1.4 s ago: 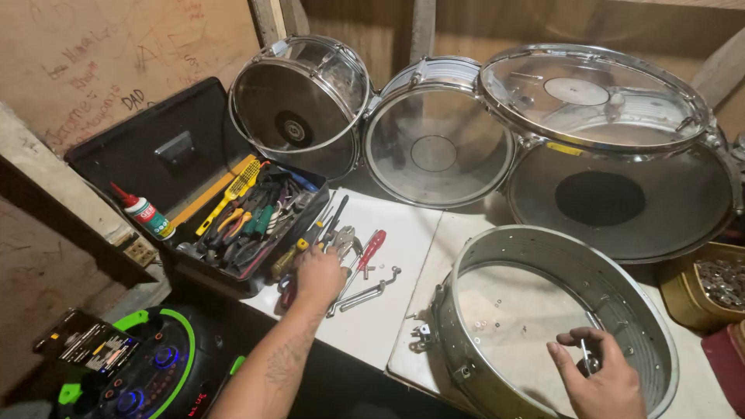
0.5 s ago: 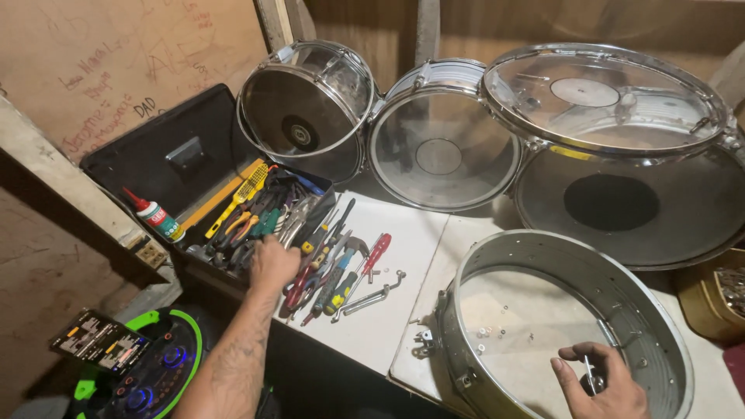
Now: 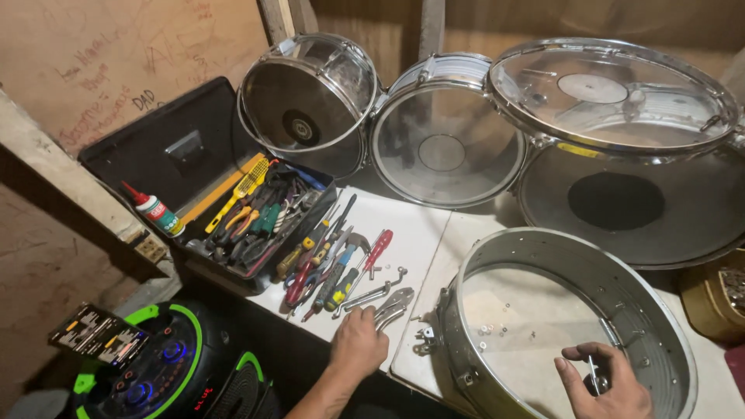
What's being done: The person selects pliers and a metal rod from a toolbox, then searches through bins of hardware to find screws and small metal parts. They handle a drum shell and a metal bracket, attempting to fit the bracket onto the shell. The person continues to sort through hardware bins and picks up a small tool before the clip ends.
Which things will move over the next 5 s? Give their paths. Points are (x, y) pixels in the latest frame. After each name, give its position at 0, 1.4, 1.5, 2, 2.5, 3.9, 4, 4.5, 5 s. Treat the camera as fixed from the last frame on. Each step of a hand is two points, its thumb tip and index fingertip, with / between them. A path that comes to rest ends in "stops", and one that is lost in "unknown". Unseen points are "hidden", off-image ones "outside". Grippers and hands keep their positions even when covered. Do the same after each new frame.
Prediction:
bunch of red and yellow-black screwdrivers: (302, 264) (315, 247) (314, 249) (310, 255) (300, 257) (307, 246) (308, 246) stops
left hand: (380, 334)/(372, 312) (329, 273)/(302, 250) (321, 270)/(301, 251) (313, 273)/(299, 267) (302, 283)/(296, 278) (294, 247)/(292, 230) (294, 250)/(290, 233) (294, 248)/(292, 247) (291, 260)/(291, 250)

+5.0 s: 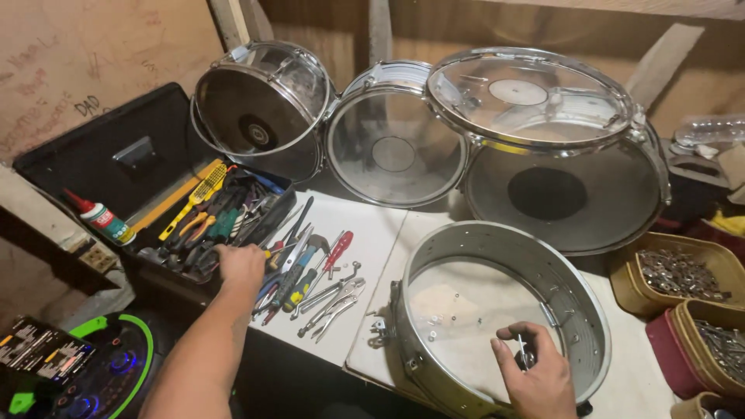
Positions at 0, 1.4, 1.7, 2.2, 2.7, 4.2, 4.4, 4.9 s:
bunch of red and yellow-black screwdrivers: (267, 253) (232, 221) (230, 236) (208, 255) (208, 255) (208, 255) (208, 255) hidden
bunch of dark-handled screwdrivers: (277, 256) (277, 256) (277, 256) (279, 249) (282, 239) (262, 245) (266, 241) (216, 191)
left hand: (247, 262)/(247, 253) (233, 254)/(217, 241) (237, 251)/(219, 242) (284, 250)/(270, 256) (292, 255)/(279, 247) (289, 260)/(280, 260) (293, 258)/(281, 255) (253, 227)/(240, 233)

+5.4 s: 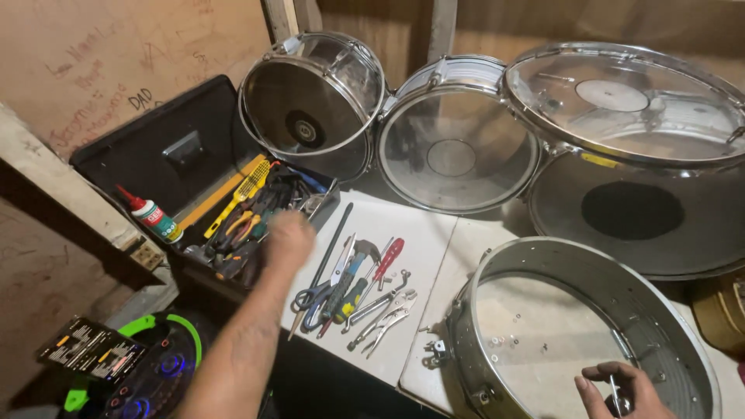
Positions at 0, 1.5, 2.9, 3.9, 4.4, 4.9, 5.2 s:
chrome metal drum bracket: (616, 397) (617, 395) (616, 394) (612, 390) (654, 395) (643, 389) (613, 371)
blue-handled claw hammer: (354, 264) (260, 207) (255, 219) (255, 219) hidden hidden hidden
blue-handled scissors: (327, 283) (327, 283) (349, 277) (307, 238) hidden hidden hidden
left hand: (301, 225)/(301, 233) (257, 223)/(246, 218) (339, 285)/(325, 283) (298, 248)/(294, 250) (275, 229)/(251, 221) (625, 377)/(634, 345) (617, 387)/(617, 364)
right hand: (581, 377)/(597, 371) (583, 375)/(599, 369) (583, 376)/(597, 368) (582, 379)/(596, 369) (700, 376)/(641, 358) (693, 367)/(646, 366) (647, 354)/(616, 365)

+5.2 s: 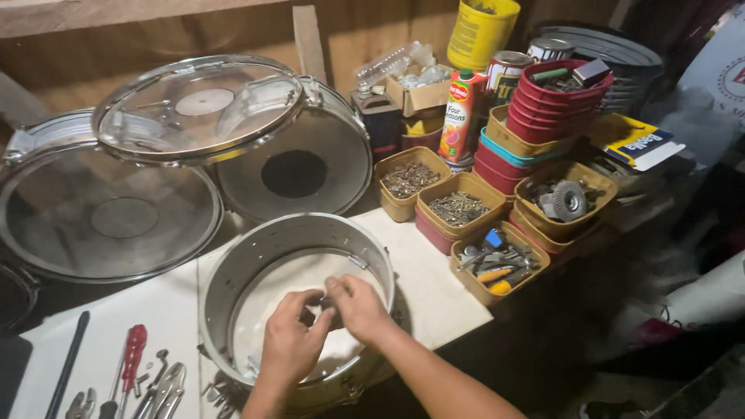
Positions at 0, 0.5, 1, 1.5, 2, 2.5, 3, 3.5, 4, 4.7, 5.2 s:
chrome metal drum bracket: (322, 305) (321, 306) (315, 306) (278, 303) (274, 305) stops
tan plastic tub of silver bolts: (459, 207) (459, 207) (459, 207) (459, 207) (462, 206) (455, 202) (442, 226) (425, 312) stops
left hand: (330, 313)/(324, 297) (328, 316)/(326, 305) (313, 309)/(316, 311) (277, 305)/(277, 305) (273, 311)/(271, 312) (272, 312)/(269, 318) (271, 314)/(266, 315) (273, 313)/(270, 315) (276, 313)/(270, 314) (271, 315)/(265, 311) (271, 314)/(264, 315)
right hand: (327, 278)/(326, 297) (325, 290)/(325, 290) (410, 260)/(412, 248) (379, 282)/(375, 270) (442, 223)/(442, 222) (450, 209)/(452, 211) (463, 262)/(455, 254) (454, 350)/(446, 343) (436, 370)/(440, 361) (436, 299)/(427, 294) (411, 330)/(408, 308)

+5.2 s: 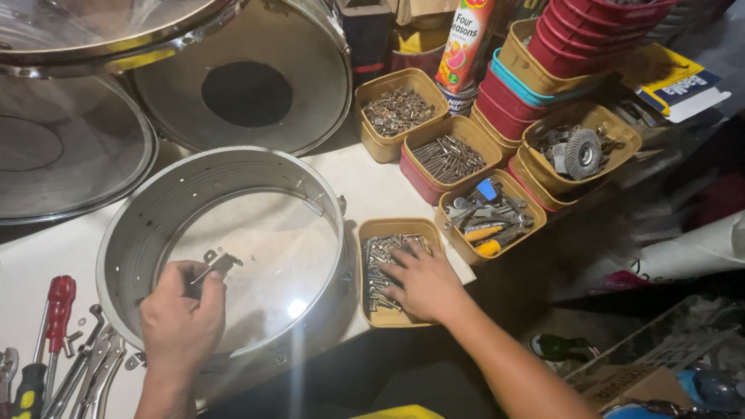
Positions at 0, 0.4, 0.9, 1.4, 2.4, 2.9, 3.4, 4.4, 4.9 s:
chrome metal drum bracket: (214, 269) (215, 270) (217, 271) (214, 272) (214, 271) (215, 270) (214, 271) (218, 273) (260, 288)
small silver screw: hidden hidden hidden hidden hidden hidden hidden (399, 238) (378, 291)
left hand: (210, 276)/(203, 276) (211, 276)/(204, 277) (213, 277)/(207, 278) (211, 278)/(207, 280) (210, 276)/(207, 279) (212, 274)/(209, 281) (210, 277)/(206, 279) (214, 280)/(210, 276) (255, 303)/(252, 271)
right hand: (382, 290)/(380, 263) (382, 289)/(373, 262) (395, 323)/(391, 325) (399, 259)/(383, 259) (391, 269)/(379, 260) (381, 266)/(379, 258) (380, 267)/(389, 269) (404, 232)/(401, 221) (385, 294)/(384, 288)

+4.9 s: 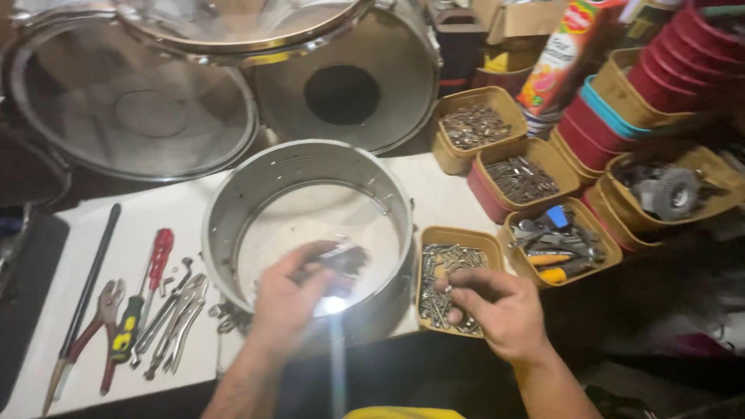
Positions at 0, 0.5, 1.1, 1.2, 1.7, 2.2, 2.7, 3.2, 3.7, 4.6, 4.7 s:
chrome metal drum bracket: (341, 263) (400, 307) (293, 240) (298, 241) stops
small silver screw: (447, 287) (413, 323) hidden hidden hidden hidden hidden hidden hidden hidden hidden
left hand: (335, 276)/(337, 247) (387, 317)/(394, 290) (287, 247)/(286, 232) stops
right hand: (453, 292)/(452, 286) (419, 327)/(422, 312) (463, 269)/(462, 265) (450, 264)/(452, 260) (450, 280)/(454, 283) (451, 298)/(449, 294) (452, 313)/(459, 315) (432, 285)/(430, 264) (435, 306)/(423, 278) (453, 294)/(444, 272) (444, 282)/(436, 252)

